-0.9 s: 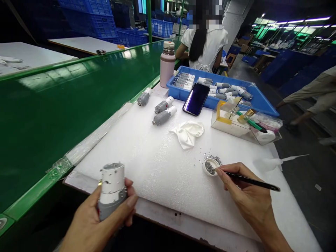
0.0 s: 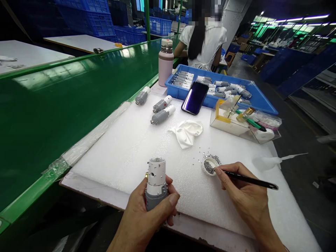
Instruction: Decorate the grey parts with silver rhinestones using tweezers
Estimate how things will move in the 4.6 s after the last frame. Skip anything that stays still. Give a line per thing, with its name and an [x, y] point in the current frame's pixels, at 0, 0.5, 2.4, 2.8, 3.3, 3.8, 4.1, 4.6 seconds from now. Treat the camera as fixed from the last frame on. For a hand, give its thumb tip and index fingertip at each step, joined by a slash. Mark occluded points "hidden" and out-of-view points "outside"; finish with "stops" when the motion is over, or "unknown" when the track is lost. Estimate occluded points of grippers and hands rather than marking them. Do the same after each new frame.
grey and white cylindrical part: [156, 189] [177, 191] [179, 188] [179, 189] [185, 204] [191, 205] [190, 207] [196, 211]
black tweezers: [244, 178] [266, 202] [261, 219] [261, 219] [261, 215] [259, 214] [255, 212] [260, 214]
left hand: [180, 189]/[171, 184] [197, 185]/[189, 180] [204, 195]/[193, 185] [205, 200]/[193, 190] [194, 195]/[202, 200] [209, 211]/[204, 194] [218, 220]/[203, 192] [201, 208]/[209, 199]
right hand: [217, 170]/[218, 172] [226, 178]/[229, 179] [226, 203]/[233, 212] [224, 206]/[231, 212] [232, 200]/[239, 208] [231, 195]/[239, 206] [233, 197]/[238, 206] [230, 195]/[240, 207]

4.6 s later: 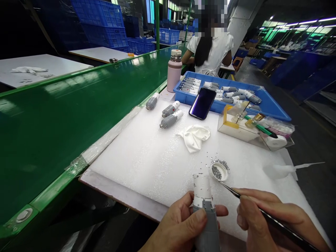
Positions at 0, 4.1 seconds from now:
grey and white cylindrical part: [205, 212] [197, 219]
left hand: [210, 209]/[218, 203] [188, 204]/[218, 209]

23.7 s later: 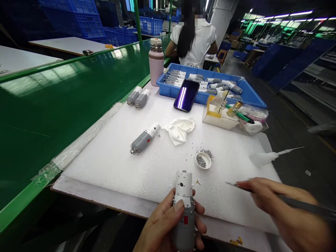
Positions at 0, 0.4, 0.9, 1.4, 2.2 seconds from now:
grey and white cylindrical part: [184, 210] [181, 203] [181, 195] [178, 195] [174, 194]
black tweezers: [281, 199] [243, 187] [255, 174] [241, 167] [245, 170]
left hand: [184, 199]/[195, 195] [181, 194]/[192, 190] [184, 187]/[192, 186] unknown
right hand: [236, 184]/[235, 189] [216, 181]/[215, 183] [224, 168]/[226, 167] [214, 162]/[217, 165] [216, 163]/[218, 167]

